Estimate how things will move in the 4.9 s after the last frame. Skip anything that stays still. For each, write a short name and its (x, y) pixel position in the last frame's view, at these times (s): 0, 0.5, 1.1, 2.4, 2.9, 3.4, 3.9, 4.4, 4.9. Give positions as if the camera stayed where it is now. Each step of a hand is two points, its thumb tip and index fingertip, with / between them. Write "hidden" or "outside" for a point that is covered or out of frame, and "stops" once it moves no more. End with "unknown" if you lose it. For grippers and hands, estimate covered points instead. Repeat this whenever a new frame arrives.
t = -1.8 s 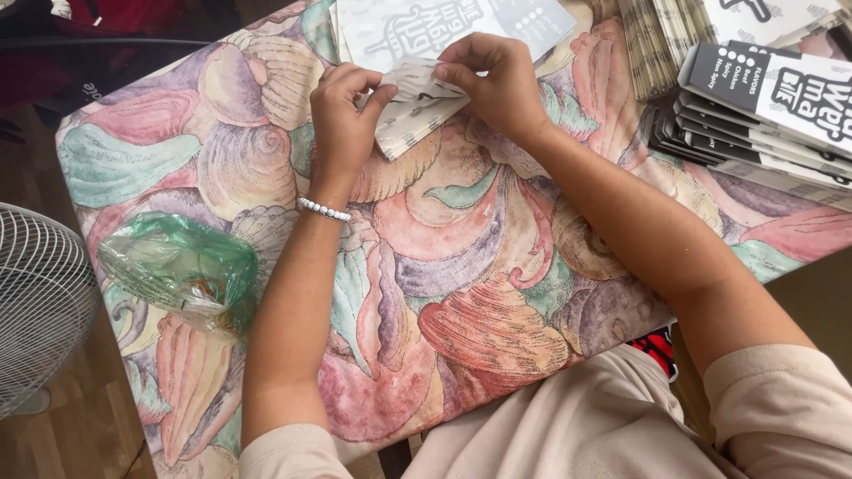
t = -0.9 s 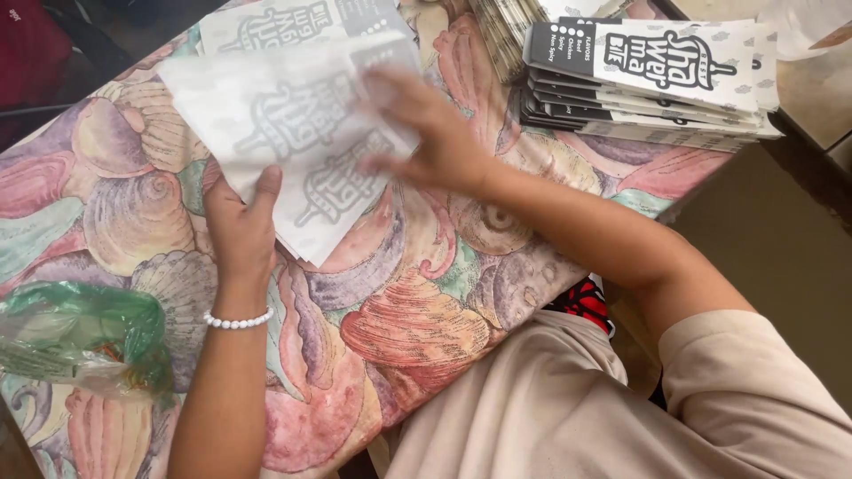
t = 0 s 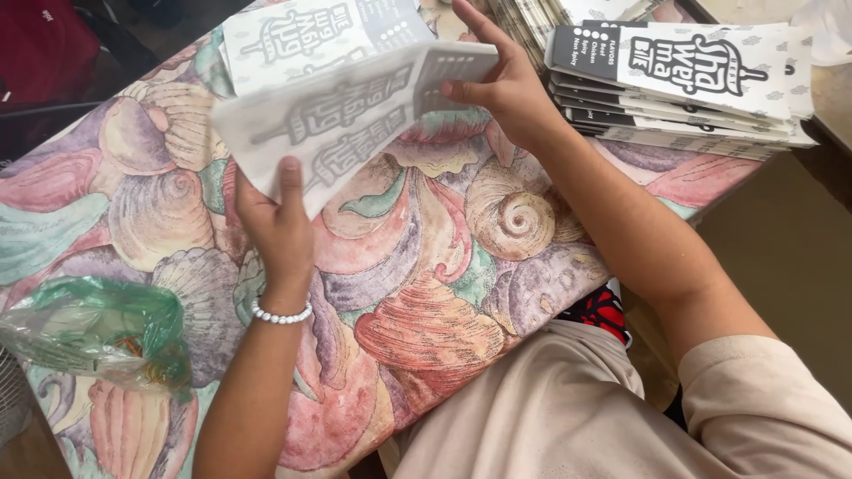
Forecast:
printed shawarma wrapper paper: (349, 117) (352, 110) (354, 105) (356, 111) (349, 120) (348, 113) (339, 121) (425, 245) (424, 238)
left hand: (287, 158)/(270, 135) (303, 158)/(290, 138) (307, 160)/(304, 145) (304, 163)/(298, 144) (298, 165)/(290, 148) (303, 163)/(296, 146) (301, 168)/(297, 150) (284, 239)/(260, 206) (328, 200)/(336, 195)
right hand: (444, 97)/(458, 5) (444, 87)/(454, 19) (439, 94)/(444, 52) (440, 98)/(441, 81) (438, 103)/(437, 79) (435, 78)/(449, 18) (351, 42)/(351, 44) (386, 159)/(387, 165) (387, 167)/(391, 179)

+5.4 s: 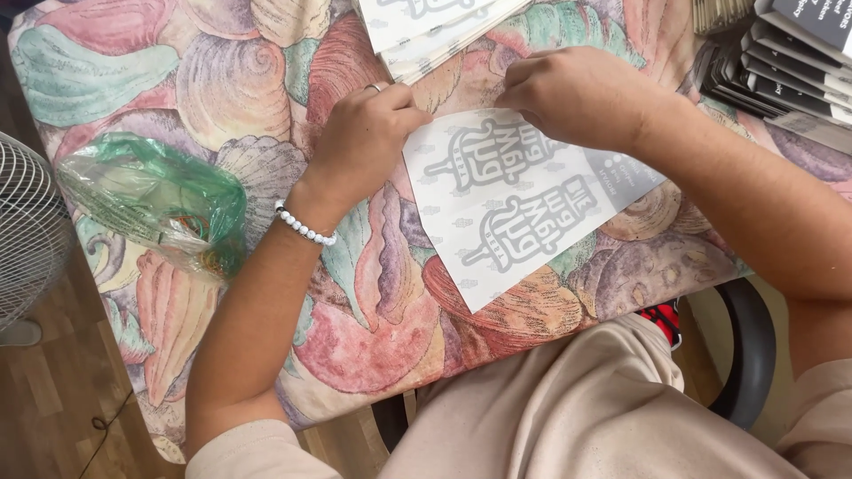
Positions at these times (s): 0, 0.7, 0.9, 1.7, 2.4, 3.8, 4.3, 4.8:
printed shawarma wrapper paper: (516, 194) (517, 197) (515, 199) (518, 198) (537, 194) (534, 193) (532, 199) (527, 191)
left hand: (421, 123)/(422, 116) (425, 134)/(433, 127) (429, 136)/(428, 129) (430, 138)/(442, 115) (440, 165)/(454, 122) (450, 150)/(495, 119) (457, 151)/(494, 115) (450, 147)/(465, 118)
right hand: (523, 101)/(505, 115) (526, 123)/(477, 122) (522, 123)/(465, 121) (510, 122)/(451, 124) (618, 105)/(576, 102) (623, 128)/(597, 117) (562, 120)/(553, 111) (605, 108)/(598, 115)

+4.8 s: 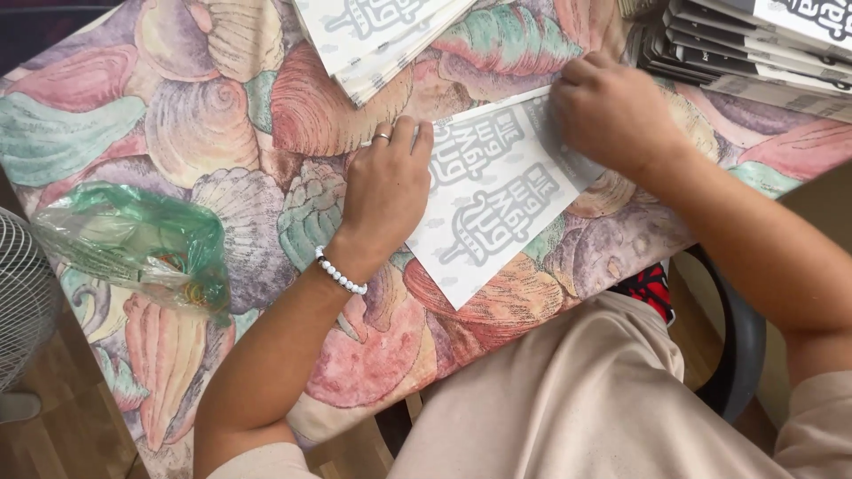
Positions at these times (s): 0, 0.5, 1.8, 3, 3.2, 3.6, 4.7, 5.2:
printed shawarma wrapper paper: (495, 186) (494, 188) (522, 178) (500, 129) (483, 134) (497, 116) (511, 134) (510, 133)
left hand: (414, 154)/(425, 125) (409, 154)/(431, 123) (503, 125)/(495, 121) (403, 134)/(390, 106) (392, 135)/(388, 115) (394, 136)/(389, 124) (422, 207)/(427, 200) (414, 205)/(421, 200)
right hand: (555, 97)/(550, 106) (540, 97)/(533, 100) (656, 55)/outside (461, 81)/(476, 77) (440, 89)/(430, 67) (475, 216)/(472, 206) (470, 191)/(463, 190) (502, 187)/(497, 185)

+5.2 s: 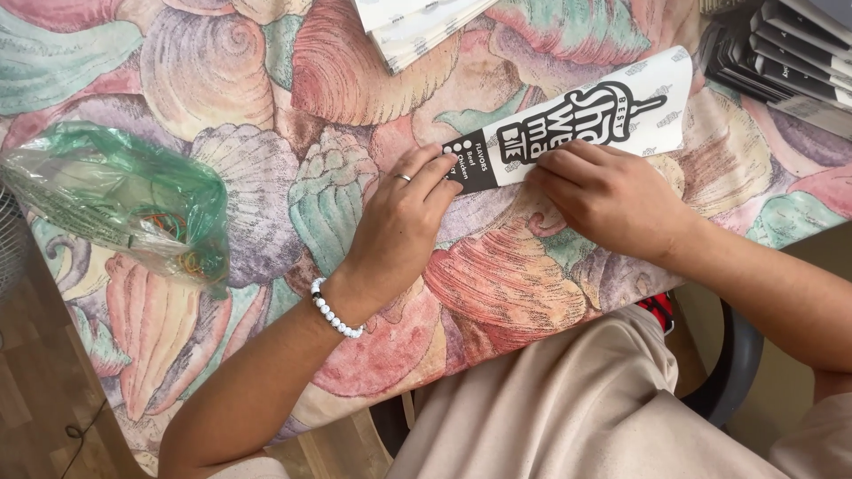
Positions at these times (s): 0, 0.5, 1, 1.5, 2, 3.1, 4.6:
left hand: (448, 193)/(456, 189) (440, 196)/(454, 191) (439, 195)/(447, 196) (428, 191)/(447, 196) (440, 193)/(455, 189) (454, 192)/(493, 182) (444, 198)/(523, 169)
right hand: (545, 185)/(539, 182) (574, 181)/(559, 174) (587, 185)/(580, 166) (604, 169)/(602, 163) (479, 162)/(472, 135) (620, 173)/(604, 157) (667, 65)/(662, 78)

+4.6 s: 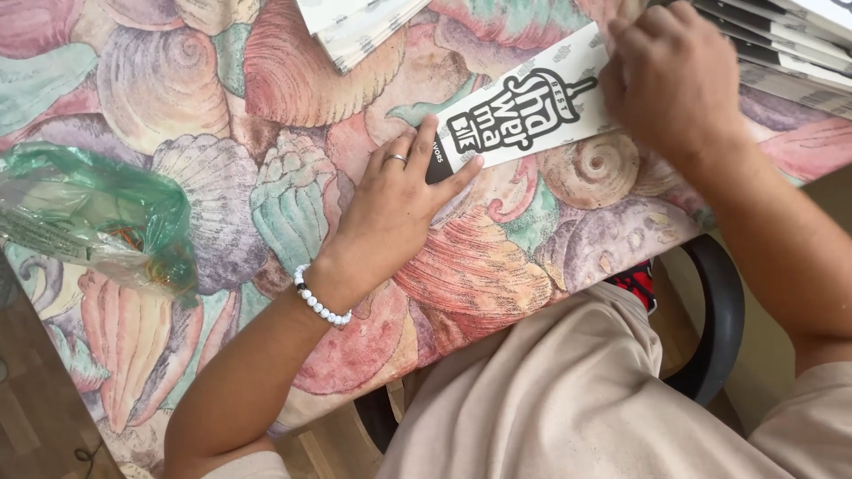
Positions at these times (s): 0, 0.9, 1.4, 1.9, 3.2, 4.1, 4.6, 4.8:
printed shawarma wrapper paper: (519, 113) (530, 105) (504, 116) (514, 117) (678, 62) outside stops
left hand: (406, 194)/(480, 158) (394, 181)/(417, 173) (392, 200)/(462, 169) (429, 164)/(422, 140) (531, 79)/(532, 68) (373, 65)/(372, 25) (335, 13)/outside outside
right hand: (614, 46)/(611, 58) (466, 149)/(431, 119) (588, 107)/(562, 85) (624, 137)/(608, 150) (835, 10)/outside (521, 6)/outside (382, 23)/(371, 14) outside/(396, 14)

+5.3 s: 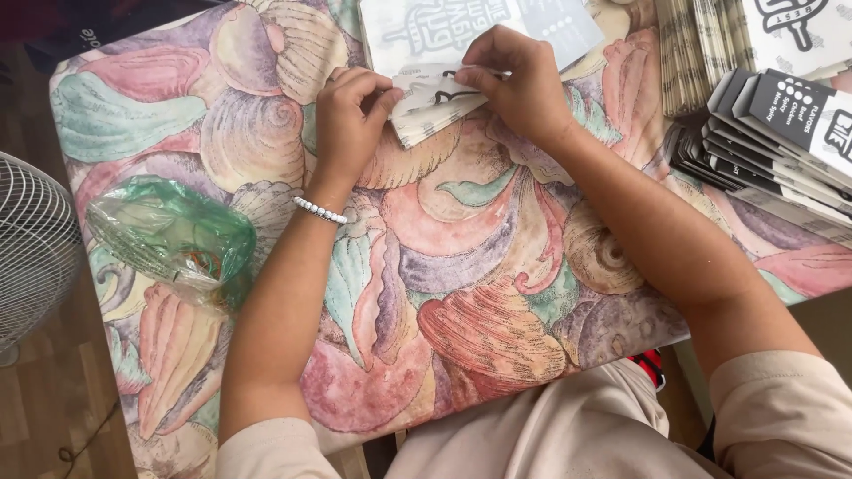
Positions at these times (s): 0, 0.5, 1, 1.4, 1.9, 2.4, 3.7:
printed shawarma wrapper paper: (466, 33) (450, 17) (432, 65) (436, 60) (441, 62) (471, 145) (503, 102)
left hand: (403, 89)/(396, 92) (405, 116)/(400, 94) (404, 87)/(405, 68) (406, 80)/(393, 58) (346, 68)/(372, 73) (384, 115)/(391, 108) (415, 127)/(411, 99)
right hand: (450, 77)/(470, 69) (460, 23)/(443, 39) (427, 90)/(434, 78) (431, 74)/(440, 84) (479, 60)/(467, 65) (492, 180)/(508, 130) (611, 99)/(635, 61)

